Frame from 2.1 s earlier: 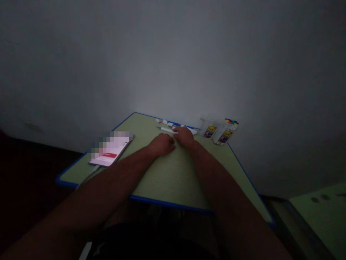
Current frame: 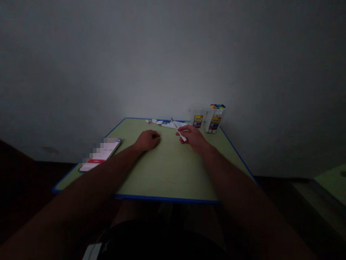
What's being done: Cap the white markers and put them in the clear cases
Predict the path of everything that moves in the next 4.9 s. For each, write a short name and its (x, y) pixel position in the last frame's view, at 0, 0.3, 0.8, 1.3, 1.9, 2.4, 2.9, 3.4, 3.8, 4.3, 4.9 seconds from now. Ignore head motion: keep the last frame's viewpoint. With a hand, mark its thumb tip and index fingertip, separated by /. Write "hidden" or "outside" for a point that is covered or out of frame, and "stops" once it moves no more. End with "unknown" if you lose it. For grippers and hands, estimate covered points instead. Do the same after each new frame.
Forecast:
white marker cap with pink tip: hidden hidden hidden hidden hidden hidden (160, 140) (160, 135) (159, 135) stops
left hand: (159, 138)/(159, 137) (153, 130)/(154, 126) (155, 128)/(156, 122) (155, 129)/(157, 122) (154, 127)/(154, 126) (152, 130)/(151, 127) (160, 141)/(160, 141) (161, 137)/(162, 136) (158, 138)/(161, 134) (159, 136)/(161, 133) (159, 135)/(160, 133)

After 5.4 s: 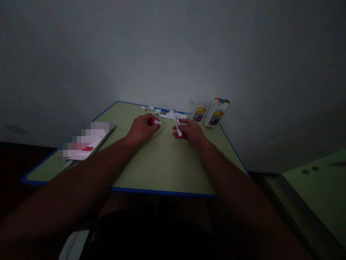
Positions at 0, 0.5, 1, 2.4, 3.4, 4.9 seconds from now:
white marker with pink end: (178, 126) (177, 125) (178, 126) (171, 126) (170, 127) (174, 126)
white marker cap with pink tip: (156, 122) (156, 122) (156, 122) (151, 117) (157, 121) (158, 128)
left hand: (159, 125)/(158, 123) (159, 125)/(158, 122) (159, 125)/(159, 123) (156, 120)/(155, 118) (161, 125)/(160, 122) (161, 131)/(161, 130)
right hand: (176, 126)/(178, 121) (175, 127)/(178, 122) (177, 128)/(177, 122) (175, 130)/(176, 127) (174, 132)/(175, 129) (173, 129)/(175, 124)

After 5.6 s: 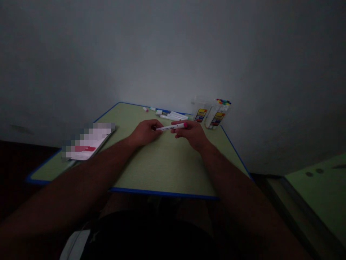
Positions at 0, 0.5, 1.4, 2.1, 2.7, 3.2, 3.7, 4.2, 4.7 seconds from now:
white marker with pink end: (175, 127) (175, 123) (172, 126) (172, 126) (174, 126) (167, 124) (162, 124) (173, 127) (172, 126)
white marker cap with pink tip: (159, 129) (157, 126) (153, 124) (155, 125) (157, 121) (155, 113) (168, 109) (180, 122) (184, 121)
left hand: (162, 132)/(162, 130) (162, 128)/(162, 127) (165, 128)/(163, 126) (165, 128)/(162, 126) (165, 127)/(162, 122) (167, 125)/(165, 123) (167, 123)/(163, 124) (168, 132)/(168, 130) (167, 130)/(167, 128)
right hand: (174, 131)/(173, 124) (180, 123)/(183, 120) (175, 128)/(179, 126) (175, 128)/(180, 126) (178, 129)/(180, 127) (173, 133)/(172, 131) (174, 128)/(175, 128) (177, 125)/(179, 123) (182, 120)/(184, 120)

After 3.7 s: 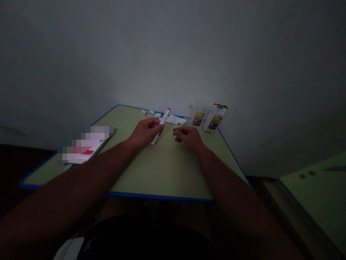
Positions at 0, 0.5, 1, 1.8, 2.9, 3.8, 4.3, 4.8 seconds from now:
white marker with pink end: (161, 127) (171, 130) (171, 129) (176, 125) hidden (226, 109) (222, 115) hidden
white marker cap with pink tip: (167, 113) (179, 126) (183, 124) (189, 121) hidden hidden hidden hidden
left hand: (165, 126)/(162, 128) (167, 135)/(167, 133) (165, 133)/(166, 131) (163, 132)/(165, 130) (166, 143)/(167, 138) stops
right hand: (172, 132)/(173, 132) (175, 128)/(177, 127) (181, 124)/(183, 124) (191, 117)/(193, 119) unknown

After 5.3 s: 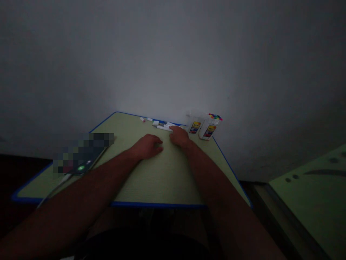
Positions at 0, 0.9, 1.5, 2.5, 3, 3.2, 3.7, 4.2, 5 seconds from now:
white marker with dark end: (165, 129) (167, 132) (175, 133) (181, 133) (179, 135) (177, 136) (174, 138) stops
white marker cap with dark tip: (156, 123) (156, 123) (156, 123) (156, 129) (156, 132) (154, 133) (153, 132) (153, 131) (160, 136)
right hand: (171, 134)/(169, 127) (172, 137)/(172, 134) (178, 138)/(176, 136) (180, 137)/(178, 136) (179, 139)/(177, 137) (177, 141)/(175, 139) (177, 144)/(177, 143) (178, 144)/(178, 145) (179, 141)/(178, 139)

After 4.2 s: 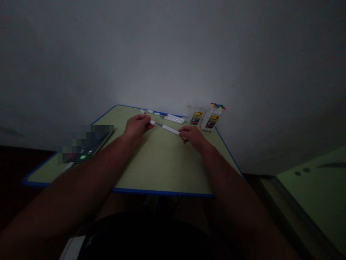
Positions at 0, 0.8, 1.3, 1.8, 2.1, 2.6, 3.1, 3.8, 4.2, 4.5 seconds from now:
white marker with dark end: (172, 131) (173, 128) (173, 130) (178, 128) (176, 132) (177, 131) (189, 129) (214, 89) (203, 93) (197, 107)
white marker cap with dark tip: (152, 122) (159, 127) (160, 129) (164, 128) (167, 130) (169, 128) (188, 136) (201, 101) (196, 103) hidden
left hand: (151, 118)/(149, 118) (159, 125)/(156, 124) (160, 129)/(157, 127) (162, 129)/(160, 127) (167, 131)/(164, 128) (168, 133)/(168, 126) (162, 133)/(163, 127) (161, 137)/(162, 134) stops
right hand: (178, 134)/(178, 136) (179, 132)/(178, 130) (181, 130)/(179, 129) (181, 130)/(180, 125) (174, 134)/(173, 128) (175, 132)/(175, 130) (186, 121)/(188, 119) (219, 83)/(225, 74) (208, 83)/(209, 81) (199, 95)/(199, 96)

